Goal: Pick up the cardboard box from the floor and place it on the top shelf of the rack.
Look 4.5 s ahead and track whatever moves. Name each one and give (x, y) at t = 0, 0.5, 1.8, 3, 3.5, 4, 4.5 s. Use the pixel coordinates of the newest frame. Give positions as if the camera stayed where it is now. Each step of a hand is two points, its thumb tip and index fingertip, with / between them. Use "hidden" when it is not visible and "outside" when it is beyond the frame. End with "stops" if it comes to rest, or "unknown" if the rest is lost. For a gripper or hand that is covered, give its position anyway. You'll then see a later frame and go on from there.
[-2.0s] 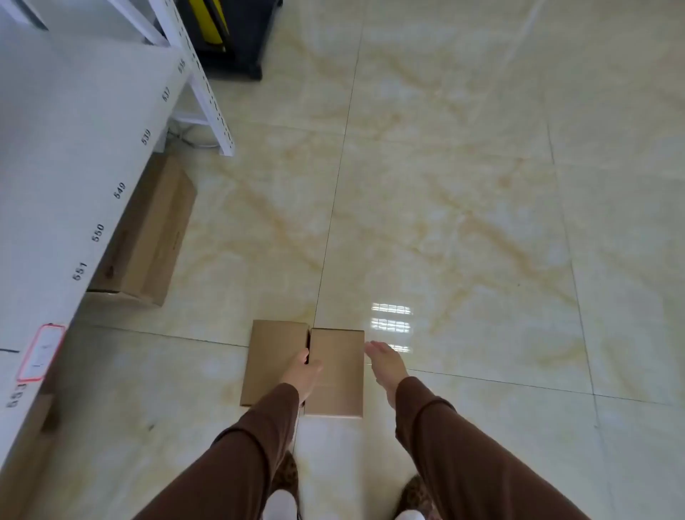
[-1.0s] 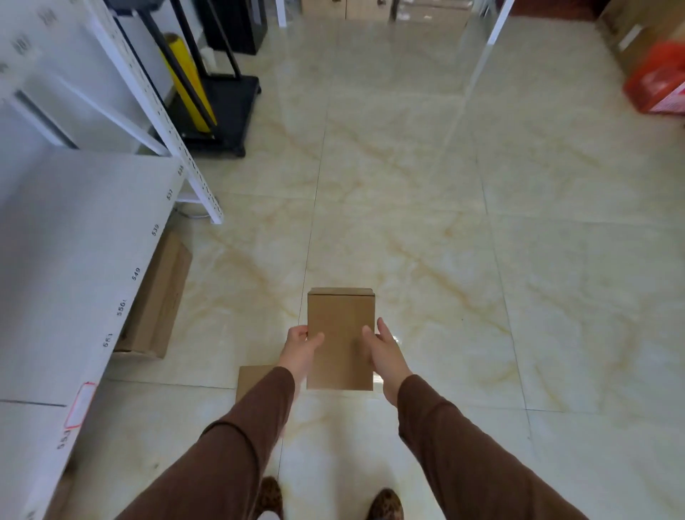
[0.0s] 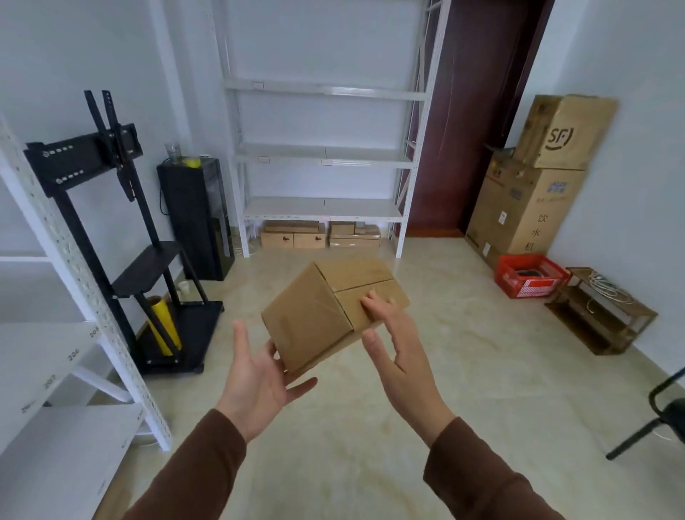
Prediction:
small brown cardboard box with shipping label: (330, 314) (320, 230) (302, 147) (264, 88) (261, 61) (260, 67) (258, 69)
left hand: (241, 317)/(299, 324) (290, 230)/(301, 233) (295, 153)/(292, 151) (259, 97)/(254, 92) (255, 63)/(252, 59) (253, 61)/(253, 62) (248, 64)/(243, 61)
right hand: (369, 326)/(364, 296) (358, 232)/(349, 228) (313, 152)/(317, 152) (273, 96)/(276, 95) (269, 66)/(271, 61) (265, 66)/(264, 63) (262, 65)/(267, 57)

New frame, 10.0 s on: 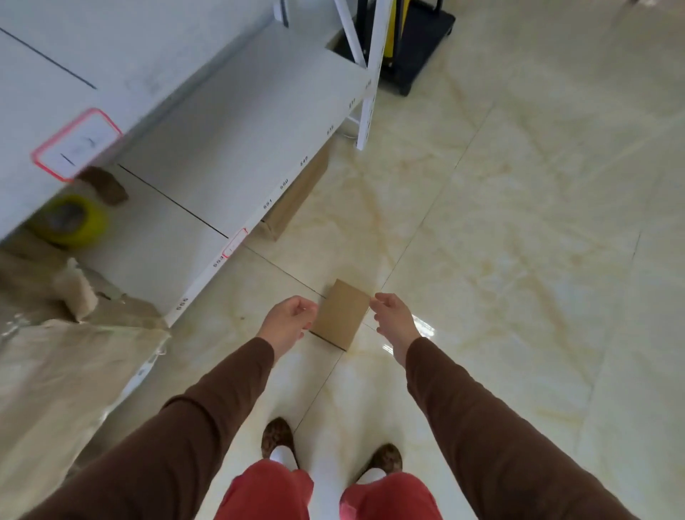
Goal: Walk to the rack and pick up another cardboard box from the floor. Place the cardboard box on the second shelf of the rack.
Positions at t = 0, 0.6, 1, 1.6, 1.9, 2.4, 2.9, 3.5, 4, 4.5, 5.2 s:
small brown cardboard box with shipping label: (341, 314) (341, 314) (346, 307) (483, 188) outside hidden outside outside outside outside outside
left hand: (312, 313)/(317, 313) (327, 311)/(319, 302) (335, 307)/(333, 304) (467, 191)/(436, 182) unknown
right hand: (371, 303)/(373, 298) (358, 319)/(368, 318) (359, 312)/(359, 312) (560, 205)/(554, 186) unknown

